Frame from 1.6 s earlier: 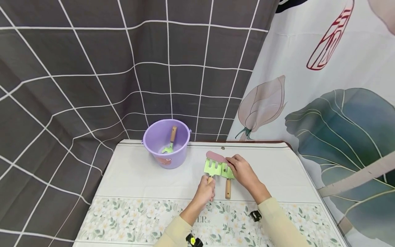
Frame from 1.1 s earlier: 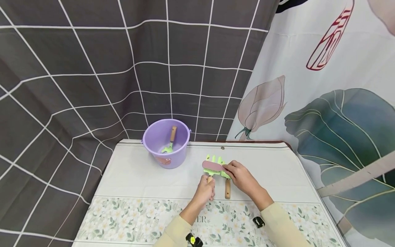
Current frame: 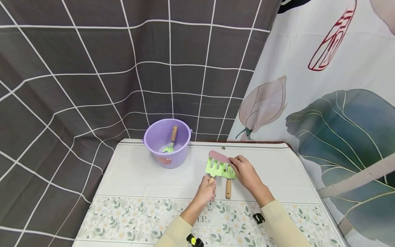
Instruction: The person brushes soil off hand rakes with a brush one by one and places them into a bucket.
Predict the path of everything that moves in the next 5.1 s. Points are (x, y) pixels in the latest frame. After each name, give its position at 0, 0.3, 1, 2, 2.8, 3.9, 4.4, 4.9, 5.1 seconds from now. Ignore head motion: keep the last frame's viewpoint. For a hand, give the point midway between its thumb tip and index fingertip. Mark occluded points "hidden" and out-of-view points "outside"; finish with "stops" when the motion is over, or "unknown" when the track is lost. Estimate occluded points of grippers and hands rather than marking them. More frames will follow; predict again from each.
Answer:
pink brush: (222, 158) (219, 167) (223, 158) (222, 158) (218, 165) (229, 154) (232, 158) (235, 160) (235, 161)
right hand: (232, 162) (229, 169) (233, 161) (232, 161) (229, 168) (238, 159) (242, 164) (246, 166) (246, 167)

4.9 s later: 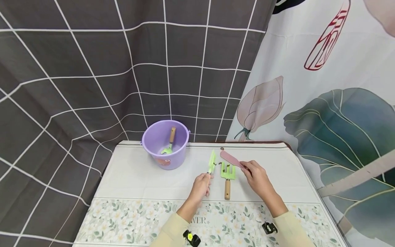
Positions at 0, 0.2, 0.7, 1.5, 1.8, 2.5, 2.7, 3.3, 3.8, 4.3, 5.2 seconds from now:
pink brush: (233, 161) (233, 161) (226, 169) (221, 172) (222, 169) (225, 161) (227, 157) (222, 168) (225, 162) (227, 156) (225, 161)
right hand: (244, 166) (244, 167) (236, 174) (231, 175) (232, 173) (235, 165) (236, 162) (232, 172) (234, 166) (236, 160) (235, 165)

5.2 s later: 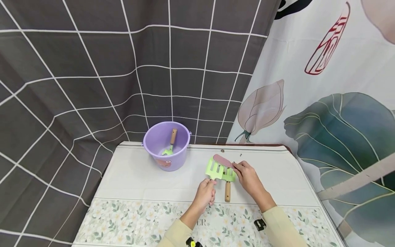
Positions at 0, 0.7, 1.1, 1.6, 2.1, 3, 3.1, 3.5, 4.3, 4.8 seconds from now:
pink brush: (226, 163) (228, 160) (218, 169) (221, 161) (224, 156) (221, 164) (222, 163) (229, 160) (220, 171) (221, 164)
right hand: (236, 167) (238, 165) (228, 173) (231, 164) (234, 161) (231, 167) (231, 167) (238, 164) (231, 176) (231, 168)

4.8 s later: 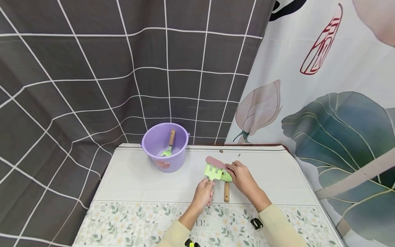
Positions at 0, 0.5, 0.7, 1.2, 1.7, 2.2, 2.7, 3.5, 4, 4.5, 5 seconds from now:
pink brush: (219, 165) (227, 158) (232, 159) (238, 171) (239, 177) (239, 178) (239, 178) (241, 180) (242, 186) (241, 189) (241, 190)
green hand rake with wooden handle: (212, 178) (212, 177) (211, 177) (206, 171) (197, 162) (189, 151) (177, 143) (165, 141) (168, 145) (167, 148) (167, 151)
left hand: (217, 183) (217, 184) (215, 183) (208, 180) (196, 168) (184, 158) (170, 151) (154, 141) (160, 140) (165, 141) (167, 144)
right hand: (229, 168) (236, 162) (242, 165) (248, 178) (249, 184) (250, 185) (250, 185) (252, 187) (252, 192) (252, 195) (252, 197)

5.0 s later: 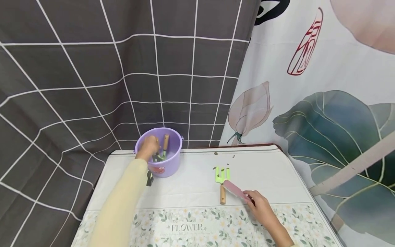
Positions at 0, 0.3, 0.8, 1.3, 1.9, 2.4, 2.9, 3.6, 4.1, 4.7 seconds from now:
pink brush: (236, 191) (237, 192) (238, 192) (241, 191) (244, 184) (247, 180) (250, 178) (247, 179) (244, 182) (243, 182)
green hand rake with wooden handle: (157, 155) (158, 156) (160, 155) (161, 152) (161, 153) (161, 148) stops
left hand: (160, 149) (162, 149) (163, 146) (160, 144) (165, 134) (171, 140) (180, 154) (196, 171) (205, 180) (220, 189)
right hand: (247, 197) (248, 198) (248, 199) (251, 198) (255, 191) (258, 187) (261, 185) (258, 186) (255, 188) (254, 188)

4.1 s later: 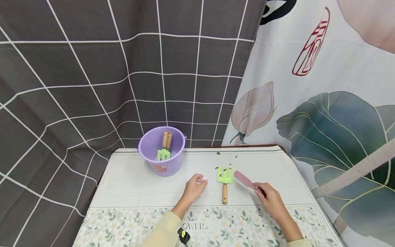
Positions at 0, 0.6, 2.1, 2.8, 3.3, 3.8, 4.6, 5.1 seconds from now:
pink brush: (247, 182) (246, 182) (244, 182) (245, 183) (245, 183) (244, 182) (234, 177) (229, 176)
green hand rake with wooden handle: (225, 185) (225, 185) (225, 184) (224, 184) (222, 181) (220, 180) (217, 183) (216, 181)
left hand: (208, 180) (222, 188) (228, 197) (225, 195) (225, 192) (224, 189) (222, 188) (221, 185)
right hand: (258, 189) (257, 189) (255, 189) (255, 190) (256, 190) (254, 189) (244, 182) (240, 180)

